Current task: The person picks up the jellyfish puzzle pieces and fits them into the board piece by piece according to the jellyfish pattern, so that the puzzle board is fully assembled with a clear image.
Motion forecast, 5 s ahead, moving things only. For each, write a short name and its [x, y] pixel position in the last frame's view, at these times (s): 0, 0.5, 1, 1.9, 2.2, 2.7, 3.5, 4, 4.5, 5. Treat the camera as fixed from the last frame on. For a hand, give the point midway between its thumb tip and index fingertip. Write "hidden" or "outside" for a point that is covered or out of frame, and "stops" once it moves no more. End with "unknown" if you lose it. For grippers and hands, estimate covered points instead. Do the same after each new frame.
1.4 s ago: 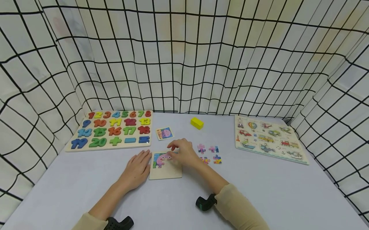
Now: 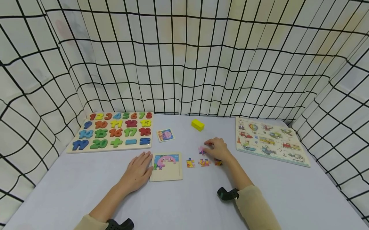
pink jellyfish center puzzle piece: [202, 150] [202, 151] [202, 150] [203, 149] [202, 149] [197, 150] [184, 155] [174, 160] [167, 164] [167, 165]
right hand: [196, 146] [196, 148] [195, 150] [195, 149] [197, 147] [193, 147] [181, 152] [171, 157] [165, 160] [163, 161]

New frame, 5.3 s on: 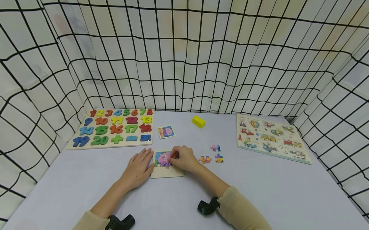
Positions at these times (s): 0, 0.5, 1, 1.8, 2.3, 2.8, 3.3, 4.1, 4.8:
right hand: [163, 158] [162, 159] [162, 158] [181, 146] [194, 143] [207, 144] stops

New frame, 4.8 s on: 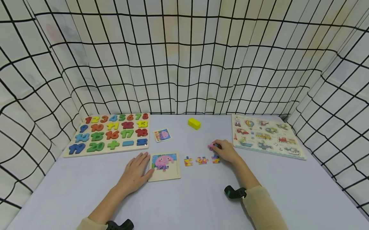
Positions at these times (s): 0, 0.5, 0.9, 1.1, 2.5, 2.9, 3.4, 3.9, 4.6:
pink and blue edge puzzle piece: [212, 147] [207, 145] [201, 144] [197, 145] [172, 158] [170, 160] [170, 161] [171, 164] [172, 165]
right hand: [204, 146] [199, 145] [193, 143] [189, 144] [165, 156] [163, 160] stops

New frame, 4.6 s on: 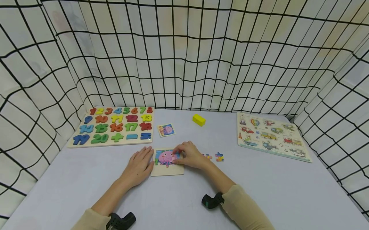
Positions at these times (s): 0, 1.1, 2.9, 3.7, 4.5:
right hand: [166, 158] [165, 160] [166, 154] [178, 150] [183, 157]

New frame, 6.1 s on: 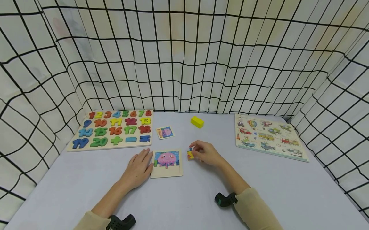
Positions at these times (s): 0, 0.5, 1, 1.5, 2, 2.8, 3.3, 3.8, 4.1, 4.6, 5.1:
yellow corner puzzle piece with blue tab: [191, 155] [184, 155] [175, 160] [164, 168] [158, 170] stops
right hand: [183, 150] [177, 150] [167, 155] [157, 162] [152, 164] [151, 167] [151, 168] [151, 169] [151, 170] [152, 168] [152, 167]

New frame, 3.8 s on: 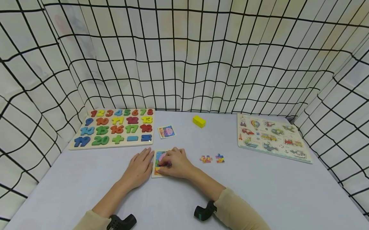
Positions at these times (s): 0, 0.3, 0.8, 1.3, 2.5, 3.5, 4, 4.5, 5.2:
right hand: [152, 169] [152, 170] [153, 167] [153, 167] [152, 168] [174, 159] [193, 156] [201, 158] [202, 158]

